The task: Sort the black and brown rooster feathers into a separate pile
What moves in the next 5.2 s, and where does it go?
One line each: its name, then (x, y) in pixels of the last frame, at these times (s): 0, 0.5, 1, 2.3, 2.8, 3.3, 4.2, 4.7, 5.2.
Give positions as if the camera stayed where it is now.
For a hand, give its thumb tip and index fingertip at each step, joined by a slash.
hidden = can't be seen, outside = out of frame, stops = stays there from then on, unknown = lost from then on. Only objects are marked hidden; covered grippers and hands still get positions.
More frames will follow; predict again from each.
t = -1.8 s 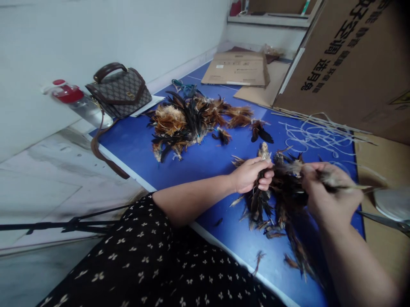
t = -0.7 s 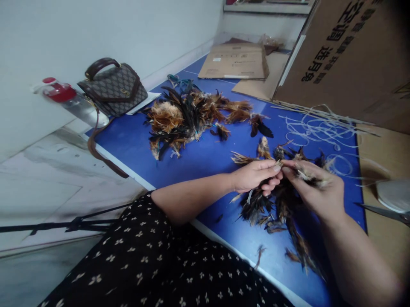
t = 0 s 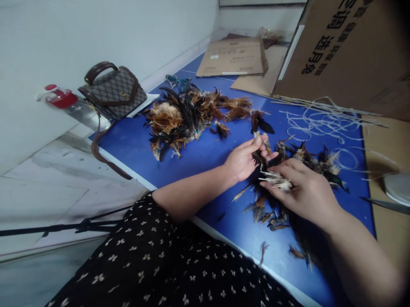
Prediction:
bunch of dark feathers with pale quills: (279, 181) (367, 165) (339, 173) (317, 171) (288, 181) (307, 175) (308, 171) (298, 171) (311, 168)
small bunch of black feathers: (259, 160) (255, 158) (264, 172) (267, 192) (258, 180) (258, 188) (259, 176) (260, 180) (259, 181)
left hand: (262, 138)/(267, 138) (253, 130)/(257, 131) (284, 150)/(286, 156) (299, 191)/(290, 196) (280, 159)/(273, 161) (293, 179)/(282, 176) (277, 150)/(279, 155) (285, 154)/(282, 158) (280, 152)/(278, 158)
right hand: (272, 181)/(269, 173) (325, 162)/(330, 161) (309, 173)/(310, 172) (303, 171)/(300, 170) (285, 182)/(280, 179) (295, 174)/(290, 175) (283, 166)/(287, 165) (277, 170)/(278, 169) (289, 163)/(289, 161)

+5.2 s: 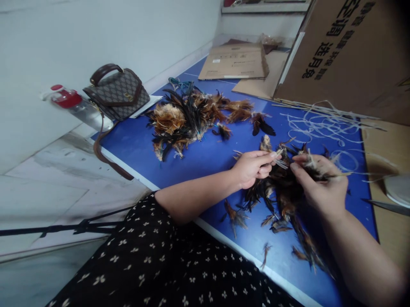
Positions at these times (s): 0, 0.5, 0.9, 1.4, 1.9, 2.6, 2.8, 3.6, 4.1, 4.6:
bunch of dark feathers with pale quills: (314, 169) (304, 174) (308, 173) (302, 176) (305, 171) (306, 171) (309, 169) (302, 172) (299, 170) (296, 174)
small bunch of black feathers: (261, 182) (261, 185) (262, 187) (260, 188) (261, 186) (254, 196) (258, 197) (274, 196) (273, 193) (254, 186)
left hand: (282, 153)/(281, 159) (280, 157)/(281, 162) (286, 160)/(283, 164) (291, 161)/(283, 167) (283, 155)/(282, 161) (296, 167)/(281, 169) (301, 182)/(286, 170) (297, 175)/(289, 174) (290, 173)/(280, 166) (291, 187)/(285, 178)
right hand: (291, 164)/(291, 162) (286, 169)/(286, 166) (289, 165)/(289, 155) (284, 171)/(284, 156) (286, 167)/(287, 165) (292, 163)/(290, 164) (294, 163)/(291, 165) (287, 169)/(287, 168) (289, 169)/(288, 171) (285, 174)/(286, 176)

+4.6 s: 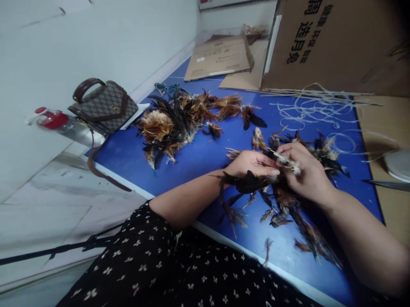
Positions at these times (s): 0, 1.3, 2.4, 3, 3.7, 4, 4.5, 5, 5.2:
bunch of dark feathers with pale quills: (288, 164) (294, 165) (292, 163) (280, 166) (289, 160) (286, 163) (279, 171) (277, 170) (286, 165)
small bunch of black feathers: (249, 182) (253, 188) (259, 184) (254, 185) (253, 188) (265, 183) (254, 187) (253, 185) (258, 181)
left hand: (284, 178)/(279, 170) (275, 168)/(263, 165) (274, 169)/(274, 170) (266, 157)/(264, 157) (275, 157)/(269, 161) (278, 156)/(269, 157) (269, 160)/(265, 160) (270, 159)/(265, 159) (276, 156)/(271, 152)
right hand: (278, 165)/(279, 167) (283, 166)/(281, 167) (279, 164)/(280, 165) (281, 164)/(280, 157) (274, 158)/(282, 169) (273, 159)/(282, 170) (277, 170)/(285, 174) (277, 168)/(283, 174) (279, 163)/(281, 168)

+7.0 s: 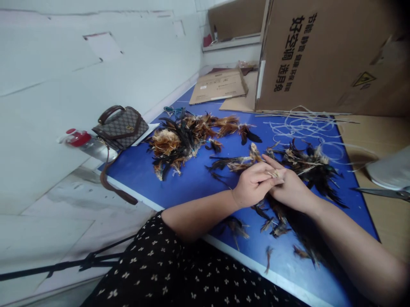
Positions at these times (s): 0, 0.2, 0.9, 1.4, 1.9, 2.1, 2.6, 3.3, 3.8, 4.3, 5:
bunch of dark feathers with pale quills: (274, 177) (257, 168) (248, 175) (250, 179) stops
black smartphone: hidden hidden outside outside (391, 197) (361, 179) (335, 170) (329, 168) (331, 169) outside outside
left hand: (284, 180)/(282, 185) (262, 155)/(265, 161) (255, 152)/(254, 159) (257, 154)/(255, 161) (256, 153)/(254, 160) (255, 153)/(253, 160) (256, 153)/(254, 160) (257, 153)/(254, 161) (258, 154)/(255, 161) (260, 157)/(256, 163) (259, 160)/(256, 164)
right hand: (264, 183)/(253, 174) (264, 176)/(263, 149) (403, 220)/outside outside (368, 211)/outside (340, 195)/(391, 171) (317, 188)/(359, 161) (313, 187)/(347, 159) (313, 188)/(349, 160) (381, 208)/outside outside

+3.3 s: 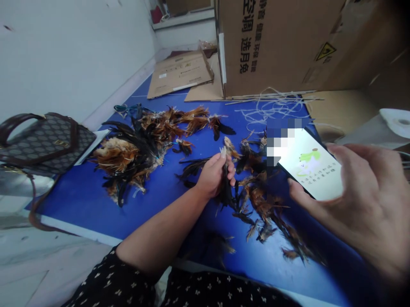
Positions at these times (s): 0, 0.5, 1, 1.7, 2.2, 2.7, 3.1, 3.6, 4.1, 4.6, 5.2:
bunch of dark feathers with pale quills: (225, 179) (226, 179) (226, 180) (226, 182) (226, 181) (227, 182) (228, 181) (229, 186) (229, 187) (205, 174) (208, 171)
black smartphone: (310, 164) (312, 164) (393, 173) outside outside outside stops
left hand: (230, 151)/(229, 158) (231, 151)/(230, 159) (234, 155)/(231, 161) (233, 157)/(232, 162) (233, 156)/(231, 161) (233, 156)/(231, 161) (236, 158)/(239, 165) (239, 164)/(240, 170) (239, 165)/(239, 172) (197, 132)/(200, 146) (186, 134)/(191, 142)
right hand: (293, 183)/(326, 146) (294, 183)/(328, 147) (360, 191)/outside outside unknown

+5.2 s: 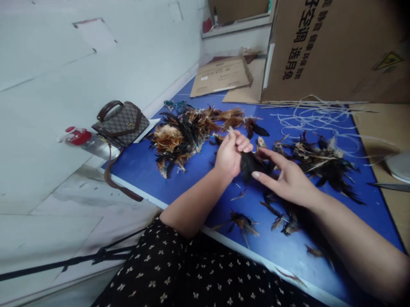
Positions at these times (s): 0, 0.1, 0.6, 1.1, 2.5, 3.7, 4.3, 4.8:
bunch of dark feathers with pale quills: (247, 162) (255, 164) (226, 148) (233, 151) (253, 169) (252, 172) (253, 174) (254, 177)
loose brown and black feathers: (286, 217) (286, 217) (286, 217) (279, 191) (296, 168) stops
left hand: (233, 128)/(238, 135) (244, 132)/(247, 138) (211, 123)/(215, 127) (216, 127)/(221, 132) (269, 148)/(270, 151) (269, 152)/(268, 158) (268, 152)/(269, 158) (273, 158)/(276, 164)
right hand: (256, 171)/(258, 150) (252, 173)/(252, 158) (237, 254)/(219, 236) (289, 249)/(262, 224) (255, 181)/(262, 188) unknown

